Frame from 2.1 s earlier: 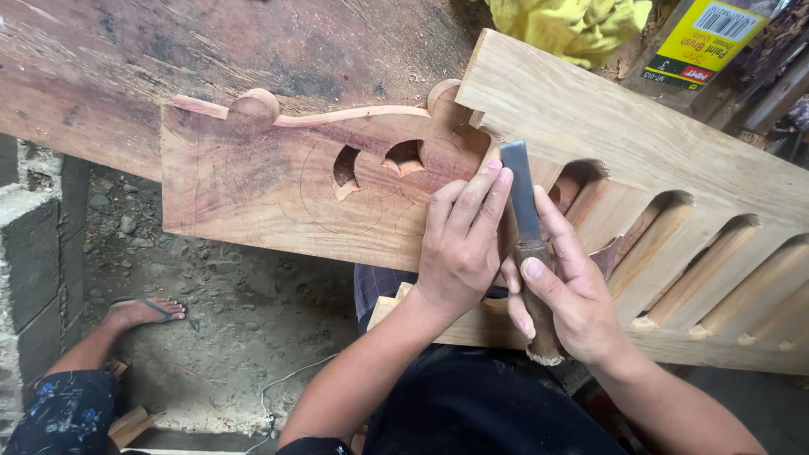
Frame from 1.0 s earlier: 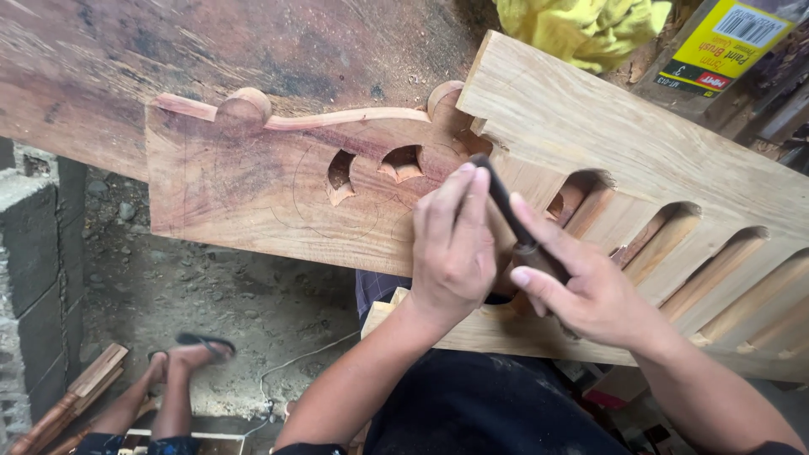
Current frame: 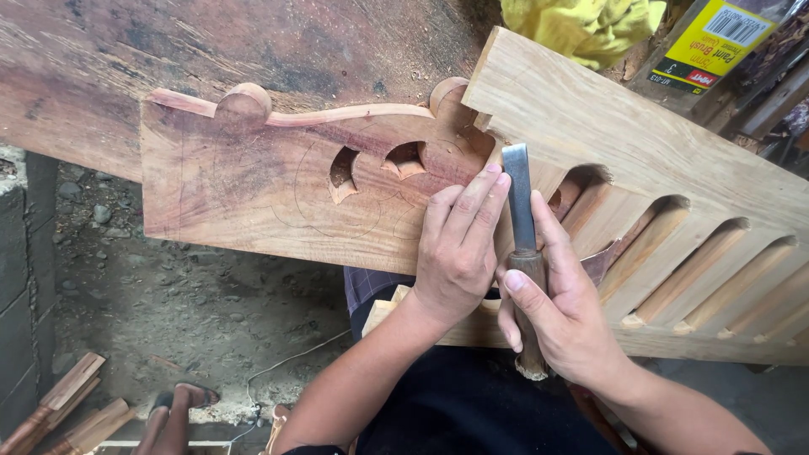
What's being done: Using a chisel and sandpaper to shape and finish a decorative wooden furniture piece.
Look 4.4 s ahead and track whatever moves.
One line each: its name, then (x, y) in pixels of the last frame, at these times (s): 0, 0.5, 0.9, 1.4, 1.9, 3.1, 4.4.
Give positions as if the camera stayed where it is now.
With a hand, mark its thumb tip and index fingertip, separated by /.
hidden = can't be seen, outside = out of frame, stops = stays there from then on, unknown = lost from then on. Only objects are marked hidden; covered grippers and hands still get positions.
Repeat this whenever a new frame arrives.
wooden-handled chisel: (525, 258) (534, 252) (525, 254) (534, 257) (540, 254) outside hidden
reddish sandpaper piece: (599, 262) (599, 262) (599, 262) (599, 262) (599, 262) (586, 352) (492, 255)
left hand: (487, 220)/(499, 174) (487, 221)/(502, 173) (473, 216)/(478, 175) (491, 224)/(498, 176) (479, 222)/(479, 177) (560, 353)/(566, 340) (527, 71)/(484, 75)
right hand: (512, 280)/(536, 198) (517, 282)/(537, 196) (503, 287)/(513, 199) (523, 276)/(531, 196) (514, 270)/(511, 195) (594, 397)/(633, 363) (493, 196)/(531, 197)

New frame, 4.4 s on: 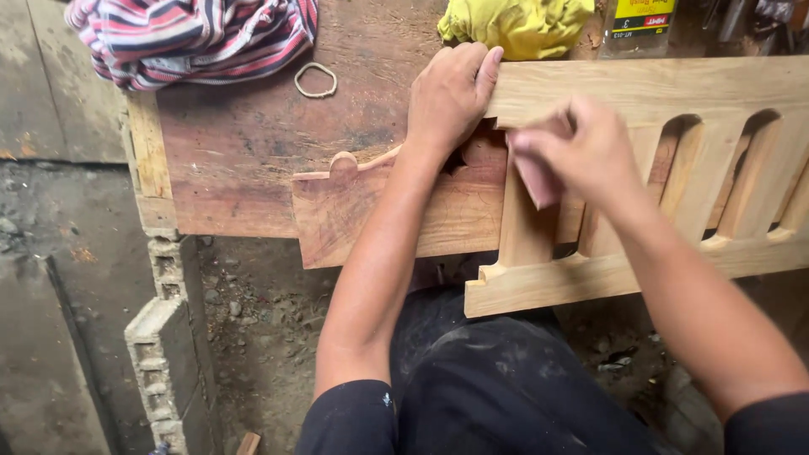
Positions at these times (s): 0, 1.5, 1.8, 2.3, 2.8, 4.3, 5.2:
reddish sandpaper piece: (537, 174) (527, 126) (518, 133) (542, 181) (530, 189) (547, 169) (627, 175)
left hand: (499, 53)/(478, 70) (499, 61)/(480, 81) (496, 60)/(477, 81) (501, 55)/(481, 78) (501, 57)/(482, 80) (549, 274)/(526, 224) (558, 189)/(504, 159)
right hand: (517, 133)/(543, 123) (500, 140)/(537, 134) (495, 139)/(532, 134) (512, 154)/(533, 141) (514, 139)/(550, 142) (523, 139)/(549, 137) (708, 70)/(732, 44)

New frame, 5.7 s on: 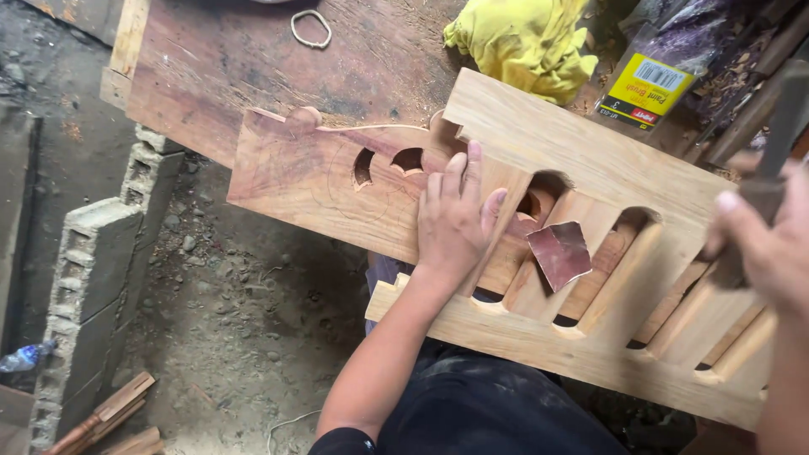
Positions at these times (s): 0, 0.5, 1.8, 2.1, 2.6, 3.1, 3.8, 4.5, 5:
wooden-handled chisel: (763, 183) (517, 217) (505, 210) (508, 209) (508, 213) (511, 211) (509, 217) (512, 209) (505, 226)
left hand: (503, 191)/(467, 141) (482, 188)/(489, 150) (486, 195)/(485, 147) (486, 194)/(485, 147) (489, 191)/(489, 148) (495, 195)/(490, 145) (464, 185)/(469, 151) (484, 190)/(487, 146) (447, 186)/(452, 149)
right hand: (724, 201)/(742, 178) (508, 231)/(524, 170) (489, 228)/(520, 164) (494, 231)/(518, 163) (495, 231)/(522, 170) (498, 229)/(524, 168) (498, 246)/(506, 179) (505, 229)/(519, 167) (499, 255)/(496, 190)

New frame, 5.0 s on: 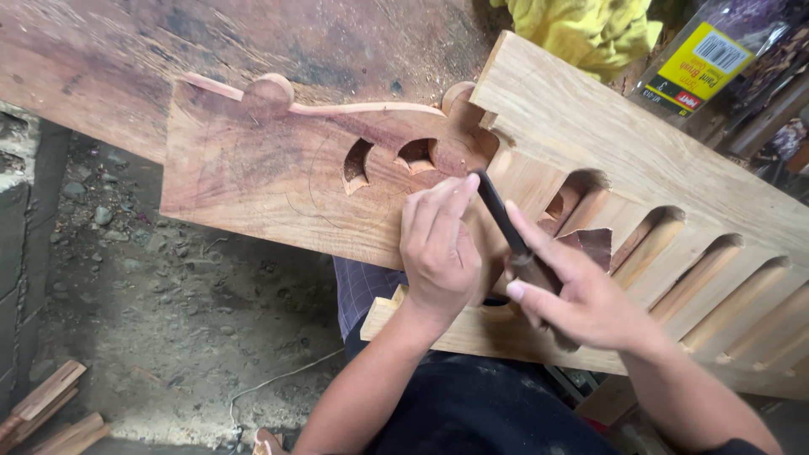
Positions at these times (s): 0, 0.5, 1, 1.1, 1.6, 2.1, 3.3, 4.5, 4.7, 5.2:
wooden-handled chisel: (523, 257) (530, 246) (528, 241) (529, 239) (461, 303) (320, 62) (331, 12) (324, 10) (329, 13) (332, 15)
reddish sandpaper piece: (589, 248) (589, 248) (589, 248) (589, 248) (589, 248) (556, 268) (478, 221) (432, 182) (463, 222) (456, 209)
left hand: (459, 215)/(469, 171) (504, 216)/(512, 169) (510, 222)/(506, 165) (501, 215)/(507, 164) (444, 251)/(474, 246) (530, 3)/outside (543, 49)/(475, 38) (549, 58)/(479, 42) (546, 53)/(472, 43) (547, 48)/(477, 37)
right hand: (517, 293)/(511, 208) (515, 271)/(542, 187) (511, 269)/(540, 181) (511, 268)/(538, 179) (484, 321)/(482, 279) (567, 241)/(577, 231) (484, 158)/(518, 164) (447, 144)/(475, 168) (478, 166)/(510, 193) (487, 163)/(493, 169)

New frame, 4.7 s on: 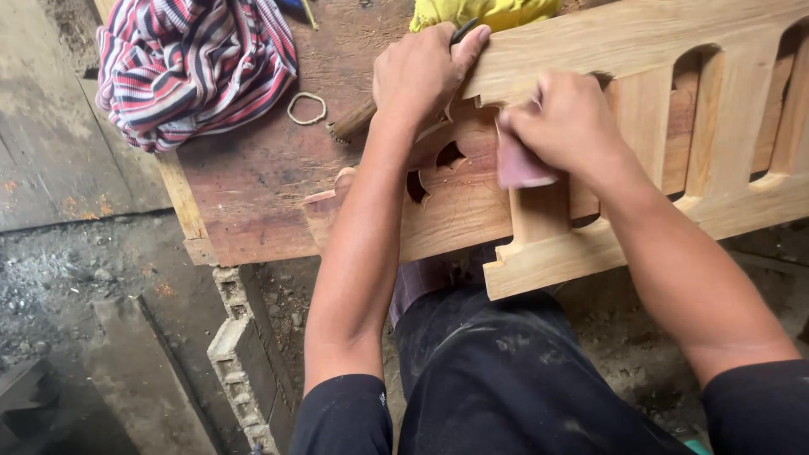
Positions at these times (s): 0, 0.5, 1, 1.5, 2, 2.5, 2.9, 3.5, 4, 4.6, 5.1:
wooden-handled chisel: (369, 111) (371, 110) (367, 116) (361, 111) (362, 110) (361, 112) (375, 93) (529, 157) (649, 163) outside outside
reddish sandpaper piece: (523, 158) (516, 154) (513, 136) (531, 154) (528, 150) (591, 186) (558, 240) (666, 199) (668, 114) (577, 141) (589, 183)
left hand: (486, 29)/(448, 57) (485, 26)/(448, 52) (486, 29)/(449, 52) (482, 31)/(445, 57) (482, 25)/(446, 51) (483, 33)/(440, 44) (500, 104)/(498, 28) (568, 166)/(533, 161) (663, 128)/(658, 114) (556, 150)/(576, 129) (570, 192)/(597, 161)
right hand: (504, 117)/(540, 116) (513, 111)/(520, 110) (490, 98)/(514, 87) (511, 107)/(541, 103) (505, 115)/(526, 102) (590, 140)/(594, 138) (547, 219)/(555, 209) (672, 188)/(683, 157) (679, 158)/(674, 120) outside outside

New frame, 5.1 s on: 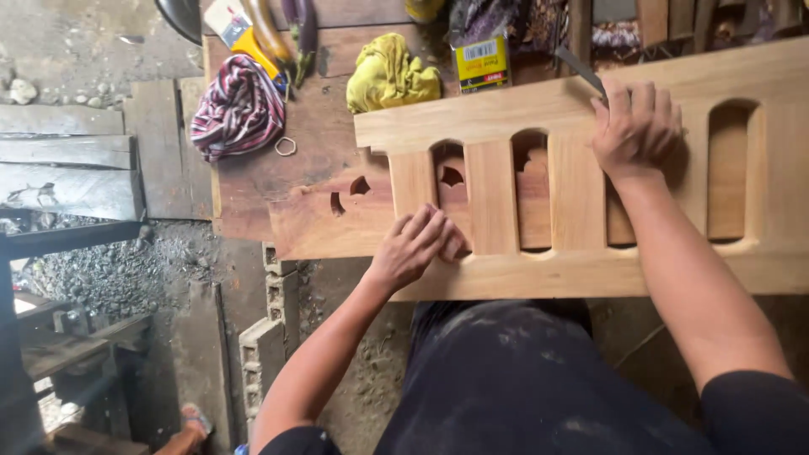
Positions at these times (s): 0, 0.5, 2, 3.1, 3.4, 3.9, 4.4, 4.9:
wooden-handled chisel: (609, 99) (618, 97) (615, 160) stops
reddish sandpaper piece: (449, 240) (439, 234) (468, 248) (417, 187) (424, 197) (439, 205) (431, 152) (438, 183)
left hand: (434, 245)/(454, 223) (432, 250)/(452, 233) (473, 272)/(453, 233) (379, 128)/(383, 100) (385, 133)/(382, 101) (392, 135)/(394, 103) stops
right hand: (607, 107)/(616, 82) (617, 107)/(624, 83) (463, 244)/(482, 210) (411, 192)/(429, 169) (428, 200)/(437, 179) (430, 207)/(448, 181) (424, 173)/(441, 150) (424, 204)/(445, 176)

